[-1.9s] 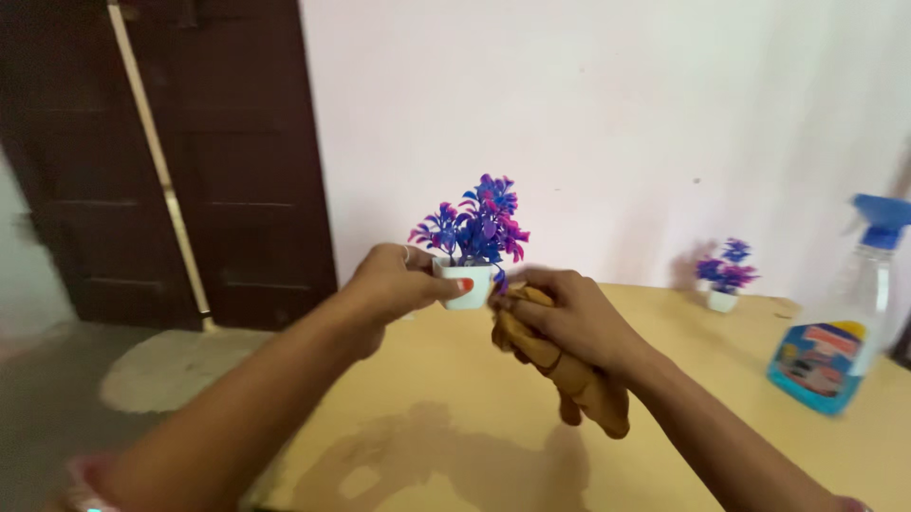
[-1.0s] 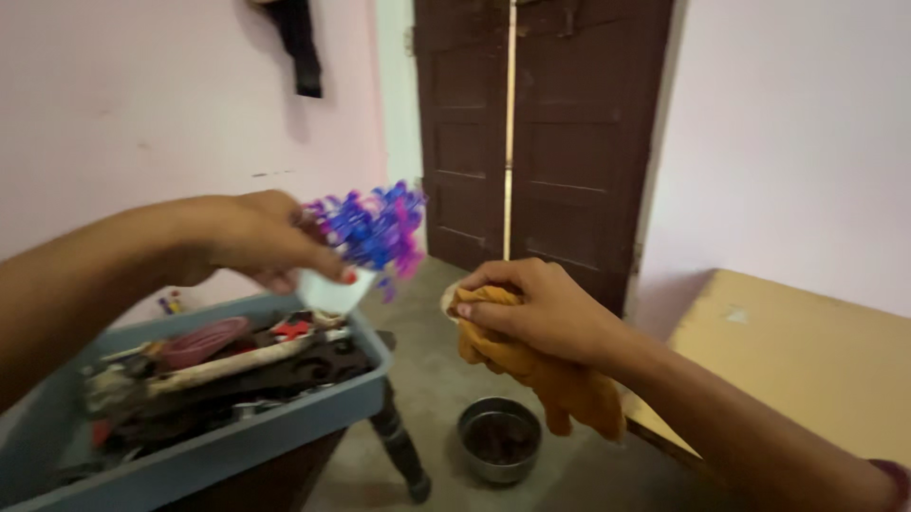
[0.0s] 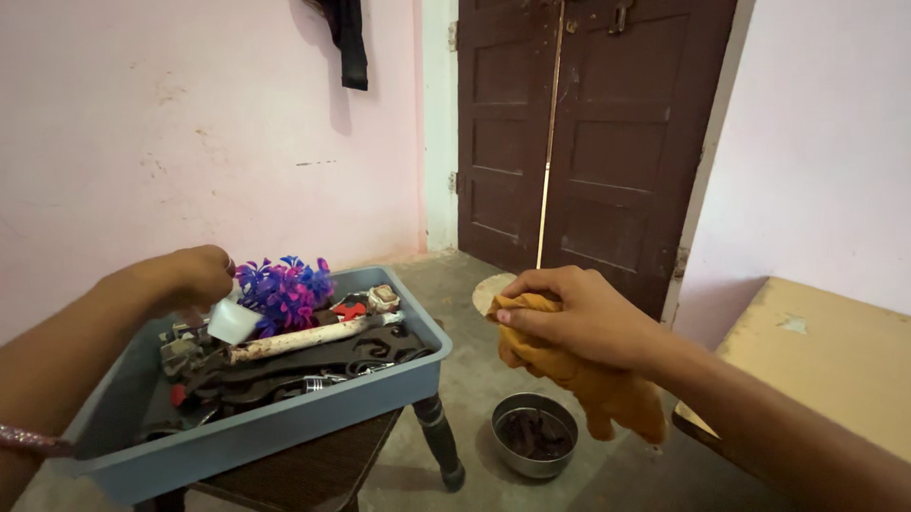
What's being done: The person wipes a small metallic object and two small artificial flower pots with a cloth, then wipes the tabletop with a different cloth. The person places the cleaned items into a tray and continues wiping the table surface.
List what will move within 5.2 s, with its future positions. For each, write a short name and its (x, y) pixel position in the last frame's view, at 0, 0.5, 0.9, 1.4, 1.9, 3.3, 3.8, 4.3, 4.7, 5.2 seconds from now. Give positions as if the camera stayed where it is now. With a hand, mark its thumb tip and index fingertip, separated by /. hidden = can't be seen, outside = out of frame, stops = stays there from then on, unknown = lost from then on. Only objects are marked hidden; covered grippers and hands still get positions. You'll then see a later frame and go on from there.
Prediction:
mustard-brown cloth: (581, 371) (619, 360) (849, 365) outside outside outside outside outside outside outside
left hand: (222, 288)/(227, 290) (242, 225)/(255, 211) (480, 215)/(473, 183) (848, 266)/(806, 238) outside outside outside outside outside outside
right hand: (500, 319)/(500, 315) (537, 295)/(536, 293) (747, 282)/(731, 275) outside outside outside outside outside outside outside

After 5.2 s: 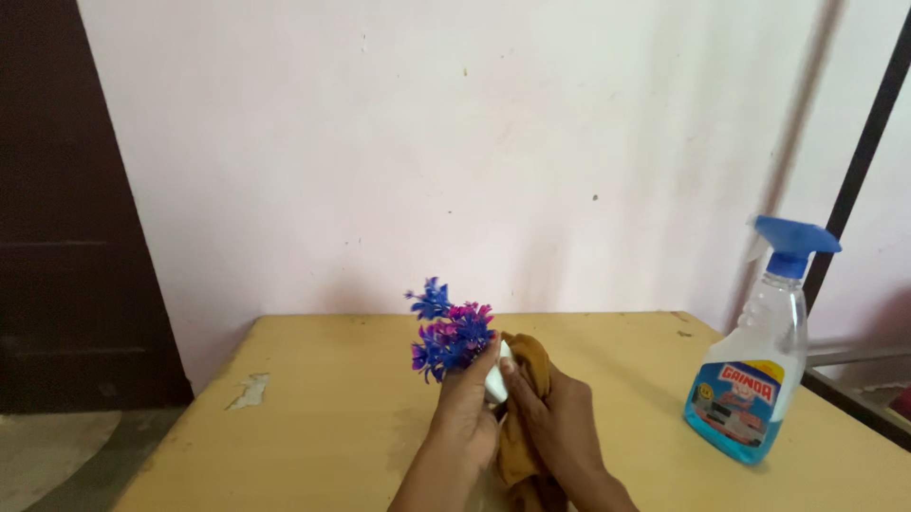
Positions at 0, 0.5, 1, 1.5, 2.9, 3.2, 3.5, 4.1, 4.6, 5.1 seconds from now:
artificial purple-blue flowers in white pot: (458, 348) (435, 356) (483, 347) (498, 339) (493, 336) (503, 339) (495, 339) (496, 337) (495, 352) (524, 358)
mustard-brown cloth: (520, 420) (501, 375) (540, 451) (535, 457) (533, 437) (539, 447) (535, 444) (531, 442) (543, 431) (548, 453)
left hand: (496, 337)/(497, 342) (471, 349)/(485, 345) (525, 361)/(523, 356) (519, 357)/(518, 350) (512, 362)/(518, 357) (534, 373)/(527, 367) (505, 366)/(504, 365) (503, 370)/(514, 369) (513, 391)/(495, 366) (534, 404)/(523, 374)
right hand: (508, 369)/(517, 378) (484, 375)/(489, 336) (542, 347)/(513, 376) (548, 354)/(510, 372) (536, 352)/(511, 376) (558, 353)/(521, 387) (545, 358)/(522, 383) (526, 366)/(511, 378) (558, 353)/(529, 372) (557, 367)/(532, 366)

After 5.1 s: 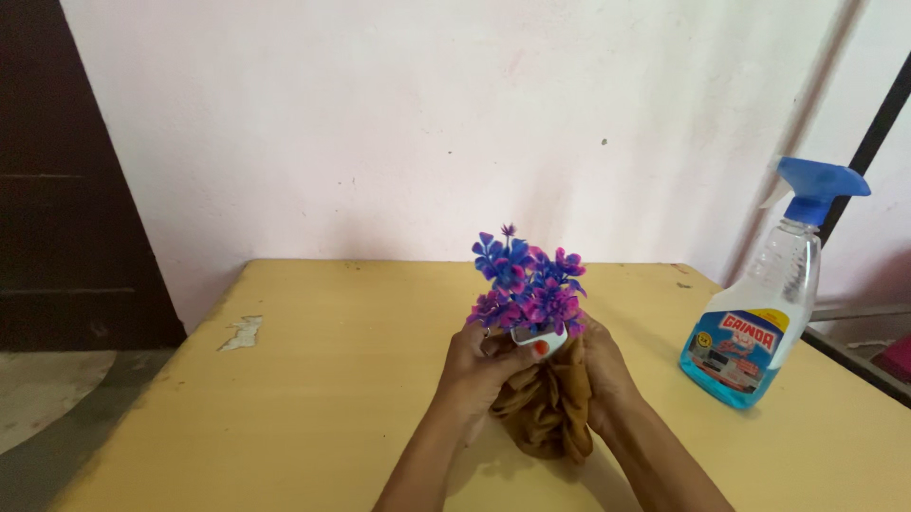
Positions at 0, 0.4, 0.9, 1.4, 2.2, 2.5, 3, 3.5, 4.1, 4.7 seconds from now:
artificial purple-blue flowers in white pot: (531, 299) (455, 307) (503, 297) (472, 293) (471, 284) (489, 283) (487, 286) (495, 297) (526, 286) (519, 293)
mustard-brown cloth: (548, 395) (549, 364) (549, 374) (543, 330) (551, 356) (533, 357) (558, 373) (552, 381) (559, 394) (562, 371)
left hand: (539, 347)/(527, 317) (494, 317)/(503, 317) (548, 330)/(535, 305) (514, 328)/(491, 328) (504, 308)/(501, 308) (520, 320)/(509, 320) (509, 303)/(517, 304) (543, 339)/(518, 307) (544, 334)/(536, 317) (543, 345)/(532, 323)
right hand: (563, 311)/(536, 310) (573, 296)/(542, 302) (581, 304)/(543, 303) (537, 309)/(536, 290) (578, 298)/(548, 299) (553, 305)/(536, 313) (566, 307)/(538, 318) (553, 314)/(531, 323) (565, 329)/(542, 333) (567, 310)/(555, 324)

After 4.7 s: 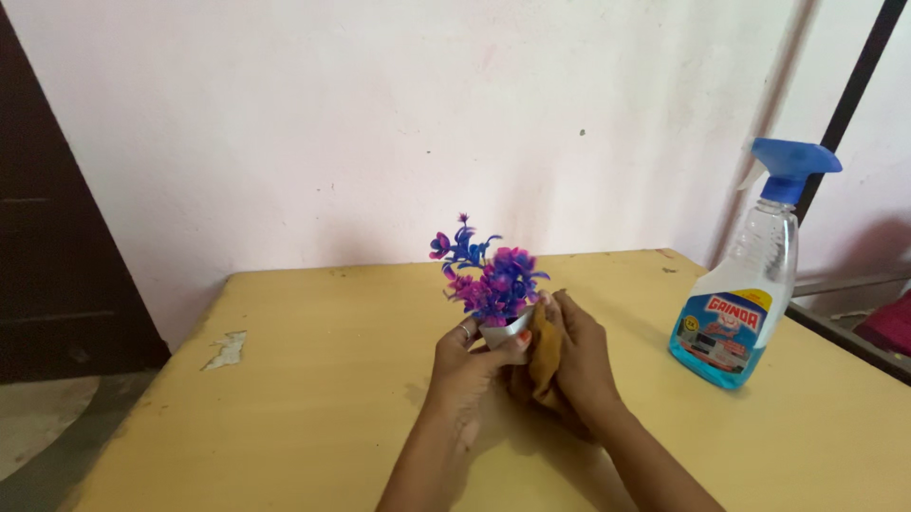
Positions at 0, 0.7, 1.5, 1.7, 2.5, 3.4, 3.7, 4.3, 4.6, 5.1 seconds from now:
artificial purple-blue flowers in white pot: (495, 289) (534, 290) (484, 282) (450, 278) (438, 273) (430, 267) (446, 275) (435, 295) (404, 262) (382, 202)
mustard-brown cloth: (544, 363) (550, 385) (609, 384) (652, 200) (695, 82) (596, 386) (569, 311) (592, 401) (589, 342) (526, 373)
left hand: (522, 339)/(511, 317) (528, 339)/(517, 303) (482, 315)/(445, 296) (459, 311)/(418, 300) (444, 304)/(406, 299) (437, 303)/(402, 296) (417, 300)/(439, 303) (443, 317)/(420, 313) (422, 291)/(421, 304) (420, 241)/(408, 244)
right hand: (545, 302)/(535, 316) (548, 315)/(515, 327) (580, 367)/(565, 365) (680, 201)/(658, 173) (673, 163)/(665, 103) (577, 357)/(544, 356) (573, 261)/(549, 244) (565, 364)/(543, 363) (558, 296)/(557, 281) (470, 290)/(485, 256)

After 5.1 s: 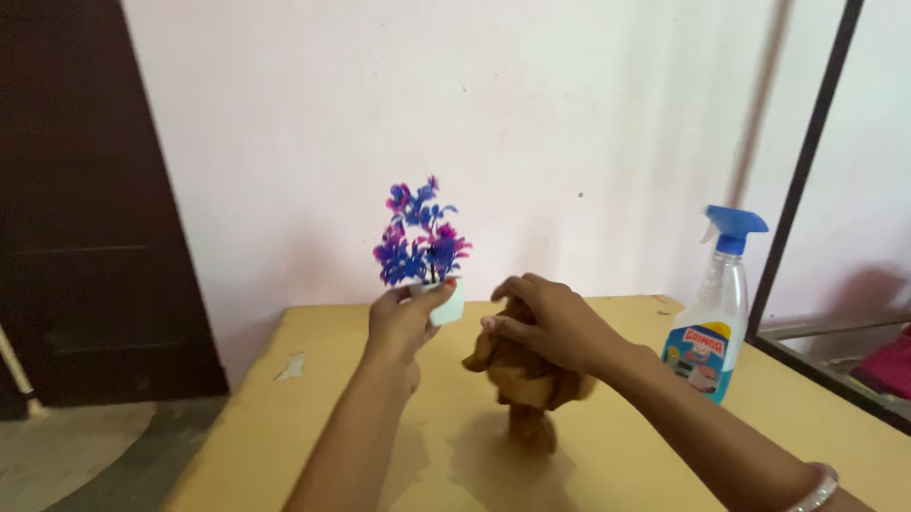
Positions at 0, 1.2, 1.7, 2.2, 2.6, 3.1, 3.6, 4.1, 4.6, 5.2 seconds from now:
mustard-brown cloth: (527, 377) outside outside outside outside outside outside outside (461, 460) outside

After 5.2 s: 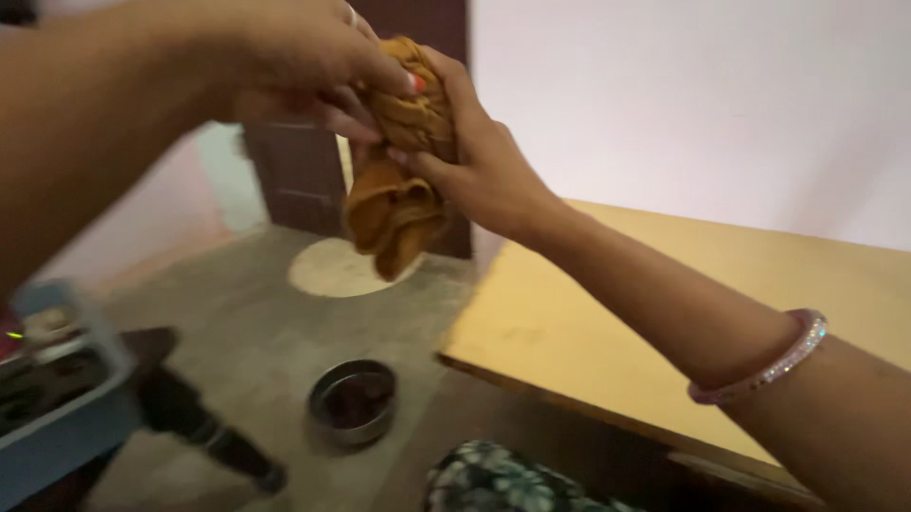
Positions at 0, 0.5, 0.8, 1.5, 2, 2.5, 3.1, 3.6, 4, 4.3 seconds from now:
mustard-brown cloth: (403, 156) outside outside (1, 376) (1, 376) hidden hidden hidden hidden hidden
round steel bowl: (353, 402) (353, 402) (353, 402) (353, 402) (353, 402) (361, 404) (346, 448) (349, 464) stops
dark wet cloth: (356, 401) (356, 401) (356, 401) (356, 401) (356, 401) (356, 401) (356, 401) (352, 465) (362, 476) (363, 485)
left hand: (400, 78)/(390, 95) outside outside (124, 238)/(161, 227) (346, 392)/(344, 389) (357, 450)/(367, 443) (346, 483)/(354, 490) (356, 488)/(348, 446) (359, 497)/(362, 455) (353, 497)/(352, 460)
right hand: (397, 156)/(414, 49) outside outside (174, 309)/(171, 267) (355, 402)/(357, 377) (399, 460)/(384, 417) (385, 452)/(376, 441) (365, 493)/(360, 451) (381, 501)/(373, 467) (381, 472)/(375, 464)

